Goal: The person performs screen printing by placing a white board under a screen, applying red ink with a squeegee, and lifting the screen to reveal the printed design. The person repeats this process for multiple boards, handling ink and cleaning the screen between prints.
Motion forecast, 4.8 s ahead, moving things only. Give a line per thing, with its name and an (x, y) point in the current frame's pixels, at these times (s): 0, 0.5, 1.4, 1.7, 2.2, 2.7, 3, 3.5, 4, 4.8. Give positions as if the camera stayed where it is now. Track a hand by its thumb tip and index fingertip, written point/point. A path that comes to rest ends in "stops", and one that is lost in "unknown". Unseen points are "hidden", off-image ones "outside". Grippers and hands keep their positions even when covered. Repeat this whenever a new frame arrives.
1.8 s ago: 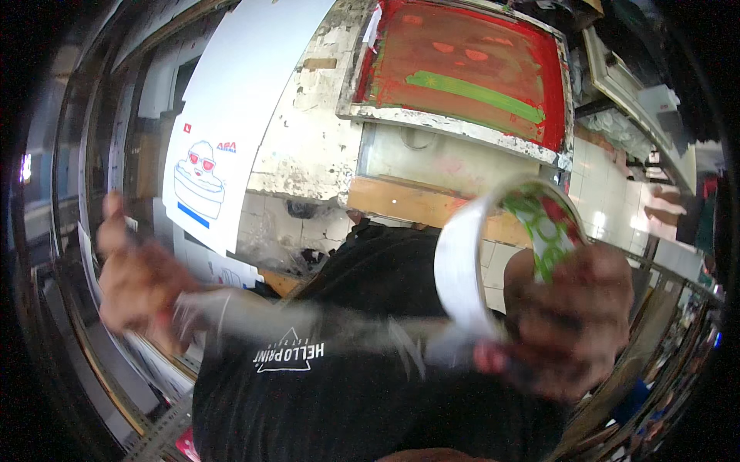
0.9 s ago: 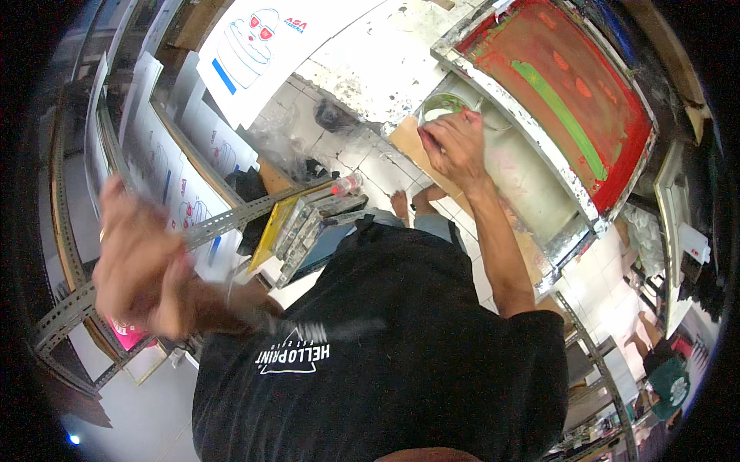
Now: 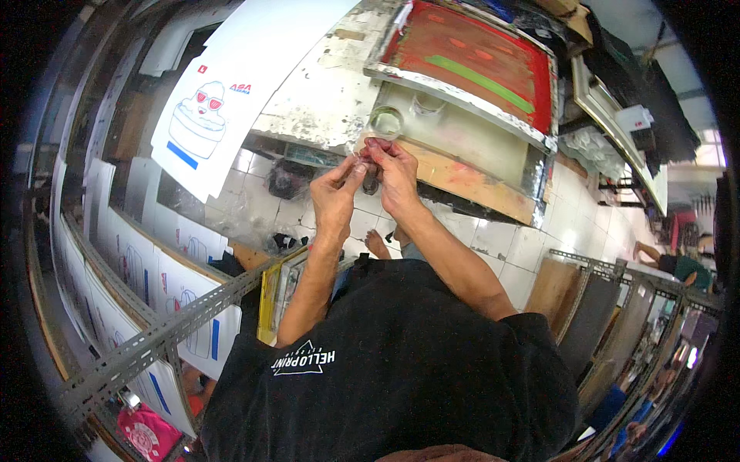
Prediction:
strip of clear tape: (363, 156) (429, 198) (546, 189) (538, 188) stops
left hand: (362, 170)/(355, 153) (393, 170)/(429, 182) (537, 186)/(527, 161) (531, 187)/(520, 161) (527, 186)/(521, 160) (525, 186)/(522, 163) (539, 201)/(540, 183) (540, 208)/(537, 181) (541, 211)/(536, 182) (536, 206)/(533, 182)
right hand: (370, 145)/(369, 141) (440, 203)/(443, 201) (552, 199)/(554, 198) (544, 194)/(545, 196) (539, 195)/(541, 196) (537, 195)/(538, 197) (536, 195)/(537, 197) (531, 196)/(532, 198) (521, 194)/(520, 187) (523, 223)/(530, 189)

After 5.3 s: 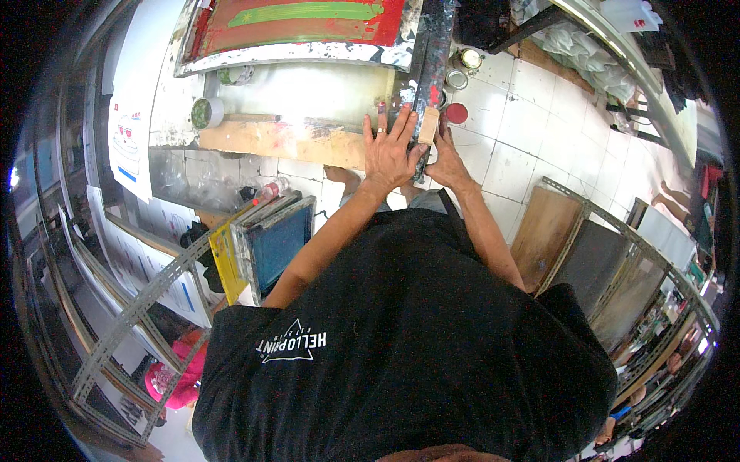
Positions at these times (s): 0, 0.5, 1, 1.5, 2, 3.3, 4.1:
left hand: (422, 146)/(413, 114) (413, 144)/(406, 117) (414, 110)/(392, 86) (410, 116)/(390, 87) (419, 115)/(391, 86) (403, 116)/(392, 89) (376, 139)/(367, 104)
right hand: (421, 157)/(427, 116) (427, 162)/(441, 119) (423, 112)/(442, 100) (417, 124)/(454, 88) (429, 117)/(451, 89) (414, 126)/(452, 87) (422, 103)/(469, 68)

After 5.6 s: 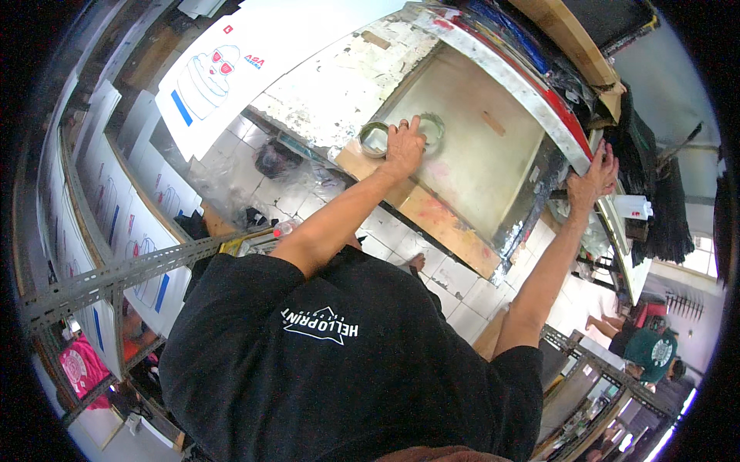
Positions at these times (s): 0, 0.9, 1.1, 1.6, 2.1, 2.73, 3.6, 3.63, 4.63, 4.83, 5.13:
tape roll with green-patterned core: (375, 140) (320, 134) (258, 169) (338, 194) hidden hidden hidden hidden hidden hidden hidden
thin clear tape roll: (427, 132) (358, 132) (287, 153) (359, 203) hidden hidden hidden hidden hidden hidden hidden
printing screen with red ink: (518, 79) (532, 72) (542, 78) (546, 82) (548, 74) (538, 68) (533, 60) (533, 58) (538, 49) (540, 50) (563, 79)
white board with cartoon print: (266, 49) (266, 49) (266, 49) (266, 49) (266, 49) (266, 49) (261, 20) (258, 20) (325, 86) (346, 123) (344, 138)
left hand: (420, 150)/(421, 140) (340, 152)/(347, 144) (277, 177)/(281, 170) (347, 208)/(350, 206) (365, 206)/(366, 202) (342, 196)/(344, 192) (209, 101)/(219, 95) (207, 99)/(217, 93) (177, 170)/(189, 162) (185, 176)/(197, 174) (175, 176)/(186, 175)
right hand: (576, 169)/(603, 140) (590, 156)/(613, 129) (591, 159)/(617, 134) (595, 160)/(619, 133) (599, 161)/(622, 128) (595, 160)/(621, 129) (600, 159)/(621, 129) (600, 158)/(622, 127) (608, 145)/(626, 116) stops

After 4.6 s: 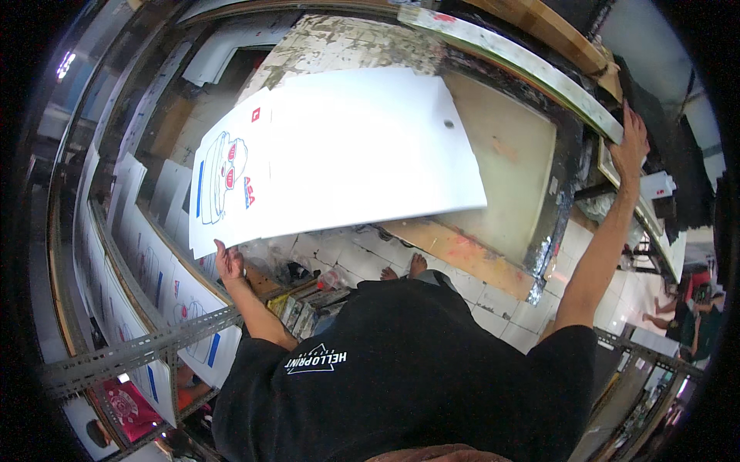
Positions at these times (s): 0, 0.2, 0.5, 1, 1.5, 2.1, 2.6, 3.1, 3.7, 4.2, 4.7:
printing screen with red ink: (526, 60) (527, 60) (557, 82) (576, 108) hidden hidden (464, 30) (463, 30) (474, 34) (594, 118) (588, 112)
white board with cartoon print: (335, 152) (359, 183) (359, 194) (385, 200) (411, 202) (417, 202) (431, 212) (428, 214) (431, 213) (419, 210) (420, 209)
left hand: (215, 240)/(225, 232) (224, 244)/(235, 242) (214, 244)/(225, 243) (244, 217)/(255, 220) (281, 217)/(289, 223) (302, 228)/(297, 246) (472, 176)/(475, 144) (489, 199)/(496, 162) (492, 199)/(499, 163) (497, 202)/(502, 163) (464, 145)/(460, 121)

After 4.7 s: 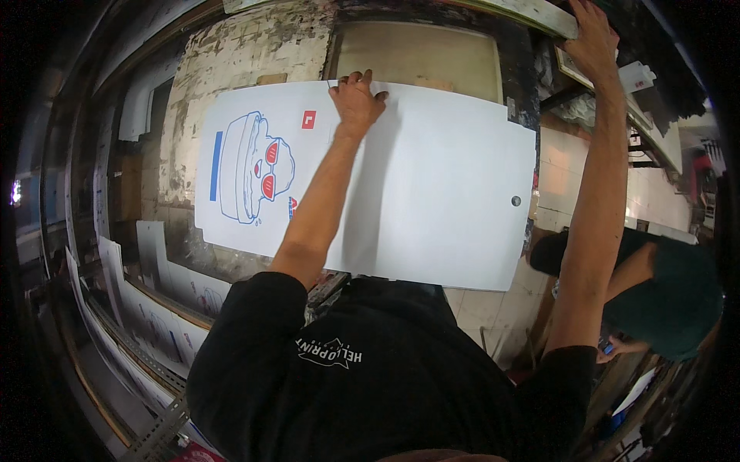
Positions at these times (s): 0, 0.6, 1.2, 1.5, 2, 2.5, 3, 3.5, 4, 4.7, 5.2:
printing screen with red ink: (520, 12) (531, 14) outside outside (527, 11) (557, 29) outside outside outside outside outside
left hand: (388, 99)/(374, 75) (419, 129)/(408, 101) (420, 129)/(411, 101) (357, 81)/(343, 66) (281, 78)/(261, 71) (409, 141)/(401, 117) (423, 141)/(412, 108) (310, 291)/(298, 284) (349, 323)/(350, 325) (368, 328)/(372, 330) (357, 324)/(354, 324)
right hand: (575, 38)/outside (571, 35)/outside (575, 34)/outside (578, 35)/outside (580, 35)/outside (564, 35)/outside (566, 27)/outside (570, 16)/outside outside stops

